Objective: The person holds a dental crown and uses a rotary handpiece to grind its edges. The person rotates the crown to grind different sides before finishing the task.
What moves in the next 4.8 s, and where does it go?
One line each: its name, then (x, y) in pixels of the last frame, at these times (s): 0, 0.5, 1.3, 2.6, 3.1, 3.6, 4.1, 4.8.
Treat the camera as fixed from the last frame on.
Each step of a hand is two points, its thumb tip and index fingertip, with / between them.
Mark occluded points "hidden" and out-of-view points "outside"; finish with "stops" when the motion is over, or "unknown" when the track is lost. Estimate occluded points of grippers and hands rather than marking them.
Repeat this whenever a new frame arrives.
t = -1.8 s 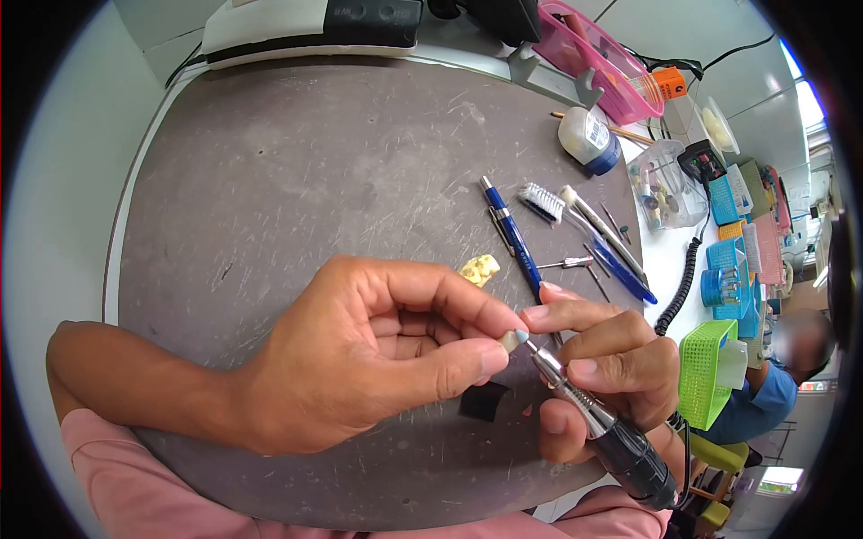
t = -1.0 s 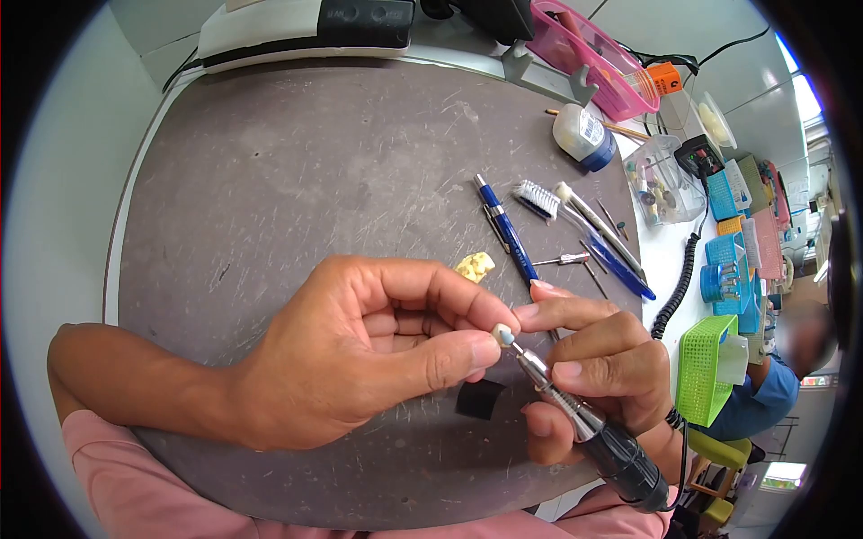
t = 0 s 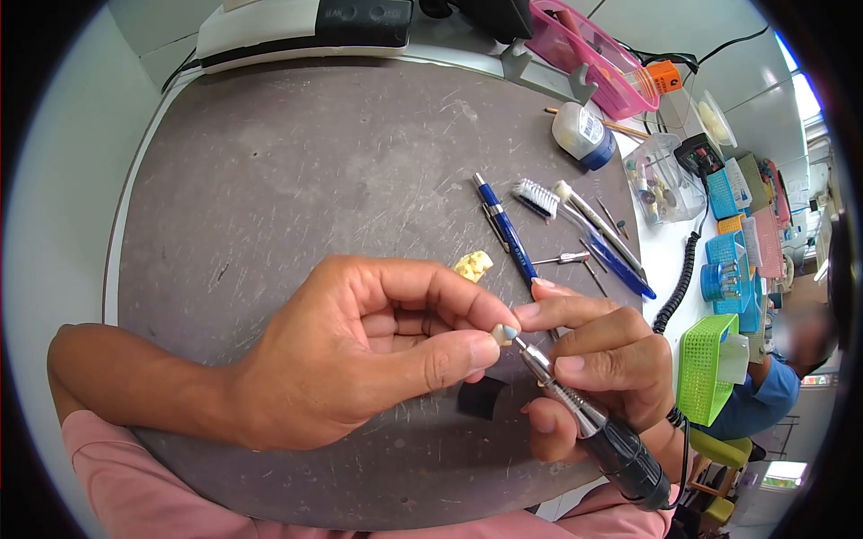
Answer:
black and silver rotary handpiece: (600, 431) (598, 434) (601, 436) (596, 426) (599, 424) (590, 430) (597, 420) (612, 361)
left hand: (488, 349)/(498, 327) (489, 348)/(500, 326) (487, 343)/(498, 321) (484, 338)/(501, 325) (482, 333)/(499, 319) (481, 333)/(499, 319) (483, 332)/(500, 318) (487, 355)/(502, 335)
right hand: (513, 407)/(564, 368) (514, 407)/(565, 368) (512, 405)/(566, 369) (506, 402)/(556, 364) (520, 400)/(568, 356) (505, 402)/(555, 363) (510, 388)/(562, 349) (513, 351)/(544, 301)

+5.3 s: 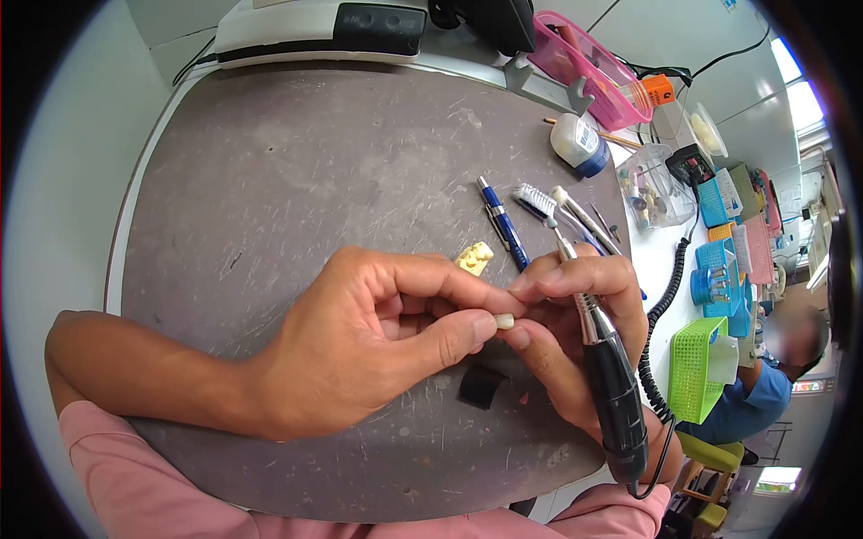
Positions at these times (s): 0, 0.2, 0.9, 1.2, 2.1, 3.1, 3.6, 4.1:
black and silver rotary handpiece: (601, 345) (600, 344) (602, 345) (624, 349) (611, 401) (600, 403) stops
right hand: (510, 330)/(548, 276) (511, 328)/(547, 275) (511, 323)/(551, 273) (547, 334)/(578, 267) (536, 385)/(593, 341) (521, 381)/(578, 347) (517, 385)/(572, 352) (519, 386)/(574, 353)

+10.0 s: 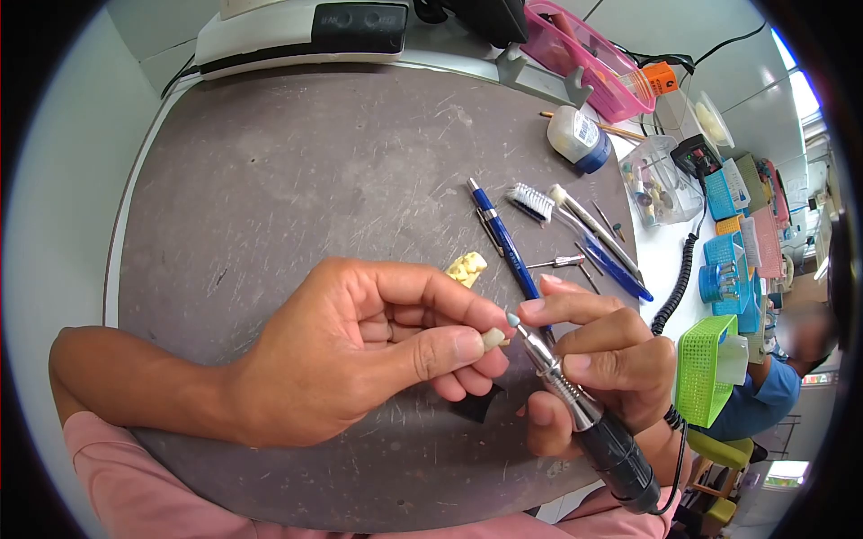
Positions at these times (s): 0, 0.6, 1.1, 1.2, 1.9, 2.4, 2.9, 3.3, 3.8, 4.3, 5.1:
black and silver rotary handpiece: (593, 423) (585, 429) (586, 428) (586, 429) (586, 429) (589, 427) (589, 429) (590, 427) (590, 427) (589, 427) (608, 388)
right hand: (507, 401)/(572, 366) (502, 403)/(563, 370) (505, 404)/(563, 371) (506, 403)/(564, 369) (503, 403)/(566, 369) (505, 401)/(568, 367) (506, 403)/(568, 369) (509, 403)/(571, 367) (507, 403)/(568, 368) (506, 403)/(569, 368) (508, 355)/(570, 310)

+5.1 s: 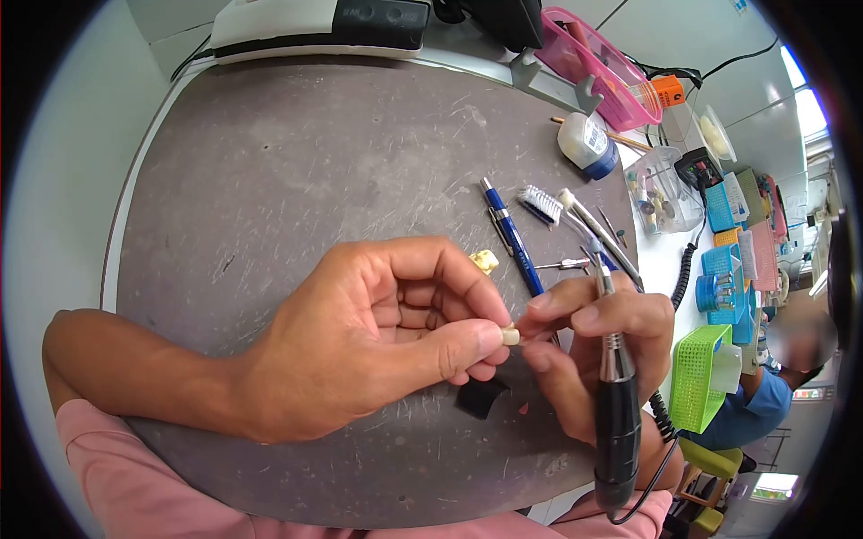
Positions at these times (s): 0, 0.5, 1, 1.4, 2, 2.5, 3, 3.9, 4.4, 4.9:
ivory dental crown: (510, 336) (511, 349) (512, 349) (510, 346) (507, 332) (503, 321) stops
black and silver rotary handpiece: (616, 384) (600, 403) (597, 408) (596, 404) (616, 423) (600, 422) (591, 423) (593, 419) (589, 423) (586, 424)
left hand: (490, 333)/(496, 315) (491, 341)/(502, 326) (492, 350)/(514, 324) (493, 350)/(516, 326) (485, 329)/(497, 312) (485, 333)/(483, 304) (486, 344)/(476, 308) stops
right hand: (520, 351)/(583, 309) (506, 364)/(562, 339) (500, 361)/(559, 340) (500, 357)/(559, 335) (550, 394)/(603, 351) (520, 395)/(583, 356) (511, 390)/(577, 356) stops

